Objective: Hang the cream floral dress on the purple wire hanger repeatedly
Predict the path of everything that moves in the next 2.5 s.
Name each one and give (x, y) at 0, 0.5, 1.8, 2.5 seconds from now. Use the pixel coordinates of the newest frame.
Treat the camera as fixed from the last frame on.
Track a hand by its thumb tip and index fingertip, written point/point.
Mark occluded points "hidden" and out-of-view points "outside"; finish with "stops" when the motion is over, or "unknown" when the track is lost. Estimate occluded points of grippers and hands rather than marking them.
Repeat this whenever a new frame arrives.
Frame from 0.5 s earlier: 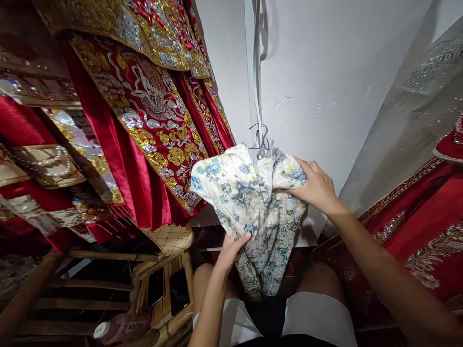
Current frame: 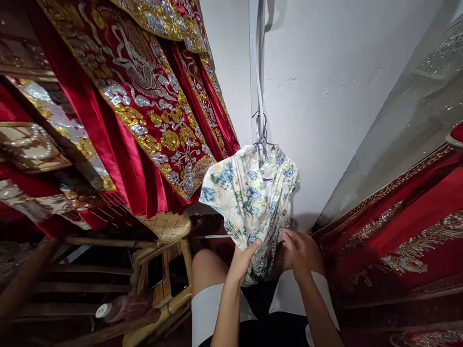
cream floral dress: (255, 207) (254, 205) (266, 197) (270, 203)
left hand: (259, 239)/(252, 224) (266, 246)/(261, 229) (273, 240)/(275, 238) (261, 204)/(265, 193)
right hand: (289, 228)/(290, 226) (278, 219)/(277, 230) (278, 210)/(277, 226) (279, 163)/(282, 175)

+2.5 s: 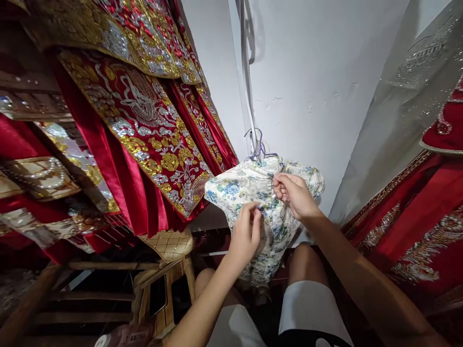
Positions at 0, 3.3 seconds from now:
cream floral dress: (266, 214) (277, 245)
left hand: (258, 215)/(262, 204) (237, 246)/(225, 248)
right hand: (272, 174)/(276, 186) (297, 191)/(297, 198)

